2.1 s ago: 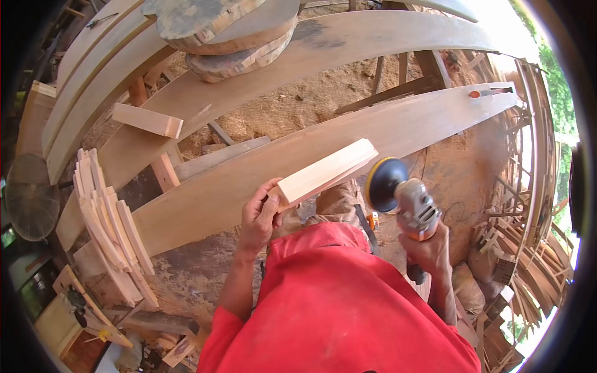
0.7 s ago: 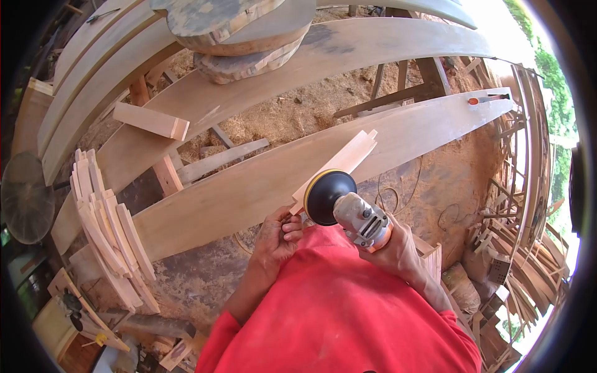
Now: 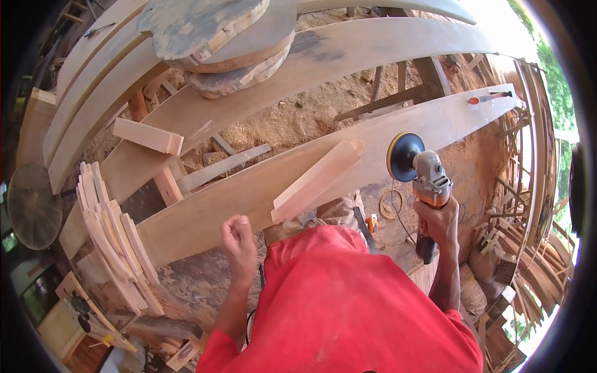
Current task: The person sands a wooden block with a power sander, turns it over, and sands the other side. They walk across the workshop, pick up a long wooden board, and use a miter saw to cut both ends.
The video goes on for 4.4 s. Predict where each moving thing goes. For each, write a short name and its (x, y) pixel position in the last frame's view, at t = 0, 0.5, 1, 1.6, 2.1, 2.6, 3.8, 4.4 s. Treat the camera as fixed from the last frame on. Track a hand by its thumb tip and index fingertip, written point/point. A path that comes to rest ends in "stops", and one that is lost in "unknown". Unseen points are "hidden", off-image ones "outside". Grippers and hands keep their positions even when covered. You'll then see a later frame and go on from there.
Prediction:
power sander with black disc: (431, 182) (412, 224) (346, 251) (425, 181) (389, 218) (384, 212) (397, 196) (407, 207)
wooden block with tenons: (317, 181) (317, 194) (314, 197) (297, 196) (302, 196) (301, 194) (292, 184) (299, 203)
left hand: (247, 220)/(242, 217) (285, 212)/(292, 205) (275, 207)/(292, 218) (255, 205)/(261, 212) (326, 202)/(321, 173) (327, 199)/(318, 169) (316, 190)/(311, 166) (319, 207)/(310, 181)
right hand: (419, 205)/(423, 197) (397, 246)/(404, 233) (345, 275)/(353, 252) (415, 207)/(419, 194) (376, 233)/(390, 225) (375, 230)/(389, 221) (386, 215)/(393, 204) (393, 228)/(399, 216)

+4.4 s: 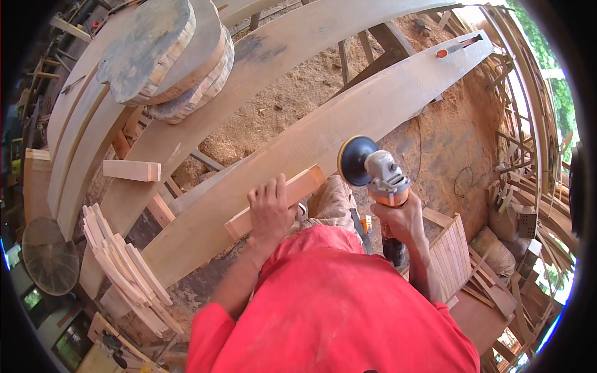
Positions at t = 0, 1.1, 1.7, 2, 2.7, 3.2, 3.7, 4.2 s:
power sander with black disc: (386, 179) (364, 177) (369, 189) (363, 191) (357, 188) (346, 190) (362, 180) (334, 144)
wooden block with tenons: (276, 200) (259, 196) (262, 197) (262, 201) (261, 198) (267, 201) (269, 203) (269, 205)
left hand: (298, 200)/(282, 177) (288, 204)/(281, 175) (290, 204)/(282, 177) (292, 203)/(281, 180) (284, 201)/(273, 173) (292, 200)/(272, 175) (291, 199)/(272, 185) (288, 206)/(277, 187)
right hand: (376, 204)/(381, 191) (353, 200)/(369, 184) (360, 212)/(373, 199) (357, 219)/(361, 205) (347, 211)/(364, 199) (340, 215)/(356, 199) (352, 207)/(359, 193) (337, 168)/(346, 151)

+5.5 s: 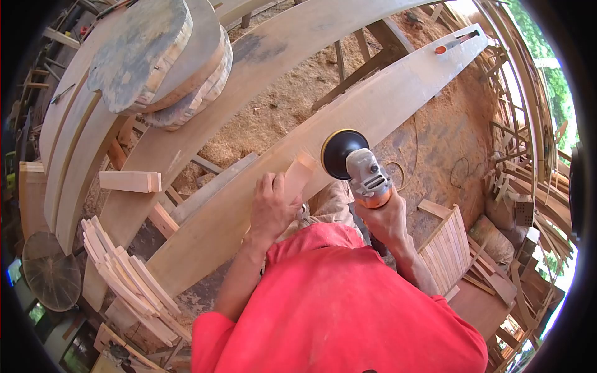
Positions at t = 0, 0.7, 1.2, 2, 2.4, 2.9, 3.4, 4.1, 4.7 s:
power sander with black disc: (368, 179) (373, 169) (363, 167) (367, 183) (371, 186) (371, 181) (382, 179) (384, 180) (356, 162)
wooden block with tenons: (282, 194) (285, 194) (284, 202) (273, 202) (274, 202) (277, 210) (278, 198) (282, 202) (284, 209)
left hand: (298, 193)/(283, 173) (299, 198)/(285, 174) (301, 208)/(292, 182) (299, 207)/(293, 183) (300, 206)/(293, 183) (297, 213)/(287, 192) (295, 205)/(285, 179) (297, 208)/(282, 183) (297, 212)/(283, 190)
right hand: (358, 201)/(370, 187) (363, 193)/(370, 180) (362, 194)/(367, 180) (357, 208)/(372, 191) (366, 210)/(378, 195) (366, 210)/(370, 196) (372, 207)/(378, 191) (373, 208)/(381, 196) (359, 188)/(363, 175)

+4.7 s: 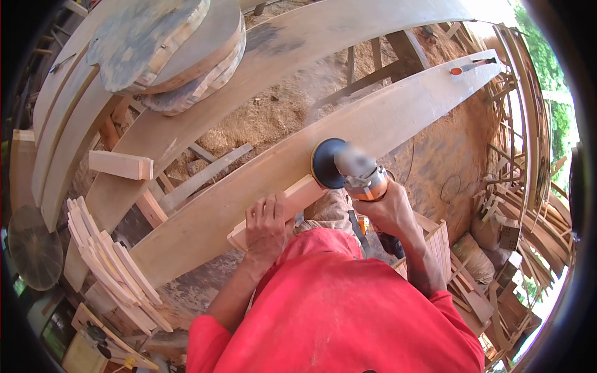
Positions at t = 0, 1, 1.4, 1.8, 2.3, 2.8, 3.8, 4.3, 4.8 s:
power sander with black disc: (360, 175) (357, 205) (378, 205) (381, 210) (406, 216) (384, 224) (403, 218) (413, 218) (393, 166)
wooden block with tenons: (278, 211) (263, 203) (267, 207) (266, 212) (232, 218) (238, 231) (146, 264) stops
wooden block with tenons: (120, 165) (120, 165) (120, 165) (120, 165) (120, 165) (120, 165) (124, 157) (277, 176) (309, 174)
left hand: (291, 216)/(281, 193) (284, 213)/(282, 186) (285, 216)/(282, 193) (281, 223)/(280, 196) (210, 227)/(212, 218) (250, 241)/(247, 224) (119, 148)/(114, 171) (265, 215)/(247, 192) (280, 216)/(261, 198)
right hand: (360, 202)/(365, 188) (347, 227)/(362, 213) (365, 234)/(370, 220) (369, 240)/(372, 228) (390, 235)/(388, 220) (369, 244)/(364, 233) (386, 240)/(385, 227) (396, 235)/(396, 226) (386, 194)/(391, 180)

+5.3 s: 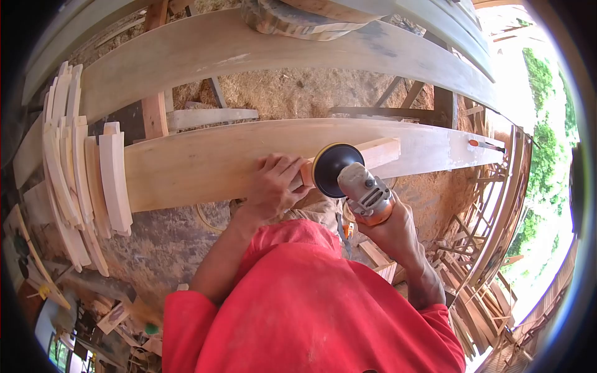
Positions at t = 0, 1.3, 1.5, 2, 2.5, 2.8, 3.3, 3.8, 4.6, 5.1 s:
power sander with black disc: (365, 193) (380, 194) (413, 184) (382, 184) (414, 184) (443, 200) (403, 205) (355, 206) (407, 198) (381, 205)
wooden block with tenons: (353, 159) (349, 161) (348, 162) (348, 162) (348, 162) (347, 161) (353, 174) (357, 171) (347, 169) (350, 165)
left hand: (303, 187)/(302, 161) (303, 189)/(305, 163) (301, 189)/(305, 162) (302, 186)/(306, 163) (299, 188)/(304, 163) (303, 184)/(302, 163) (299, 185)/(307, 173) stops
right hand: (356, 219)/(372, 192) (374, 216)/(387, 195) (403, 205)/(412, 191) (370, 206)/(382, 196) (406, 199)/(414, 194) (428, 215)/(430, 209) (393, 229)/(401, 216) (350, 231)/(366, 211) (396, 215)/(405, 207) (379, 224)/(392, 212)

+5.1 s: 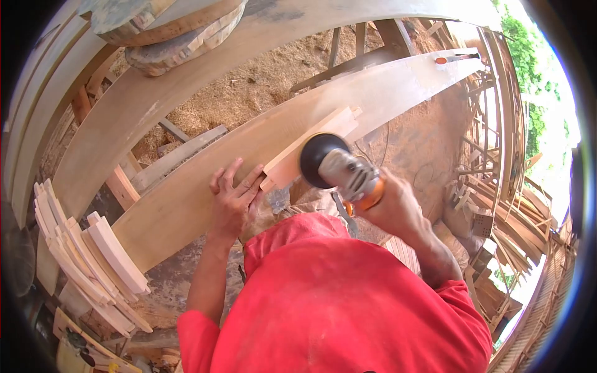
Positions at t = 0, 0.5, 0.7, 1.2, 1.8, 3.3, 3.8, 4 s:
power sander with black disc: (351, 177) (431, 134) (419, 165) (390, 171) (323, 187) (347, 177) (416, 144) (418, 172)
wooden block with tenons: (306, 147) (307, 150) (308, 148) (308, 160) (310, 156) (303, 152) (307, 153) (309, 152)
left hand: (260, 191)/(262, 176) (262, 193)/(250, 170) (271, 187)/(256, 155) (268, 193)/(258, 167) (266, 194)/(257, 169) (265, 194)/(257, 171) (268, 195)/(255, 171) (287, 190)/(258, 160)
right hand: (355, 198)/(367, 178) (422, 158)/(423, 152) (405, 191)/(408, 180) (384, 198)/(388, 183) (327, 212)/(334, 183) (348, 203)/(361, 179) (406, 174)/(411, 165) (402, 197)/(405, 185)

